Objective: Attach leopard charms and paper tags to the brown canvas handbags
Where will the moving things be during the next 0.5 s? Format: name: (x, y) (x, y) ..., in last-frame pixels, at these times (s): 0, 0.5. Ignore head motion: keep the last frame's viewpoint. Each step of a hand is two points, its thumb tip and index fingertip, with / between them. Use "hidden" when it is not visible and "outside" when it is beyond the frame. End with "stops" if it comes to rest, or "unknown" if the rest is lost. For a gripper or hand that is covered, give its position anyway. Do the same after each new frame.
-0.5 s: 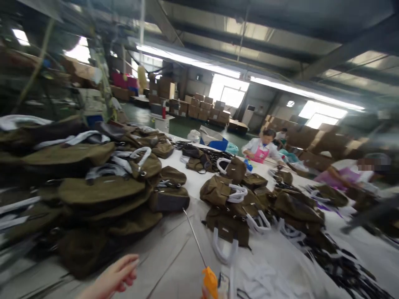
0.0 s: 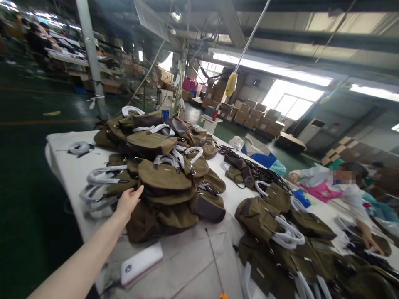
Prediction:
brown canvas handbag with white-wrapped handles: (165, 177) (170, 201)
left hand: (143, 187)/(141, 190) (174, 224)/(173, 216)

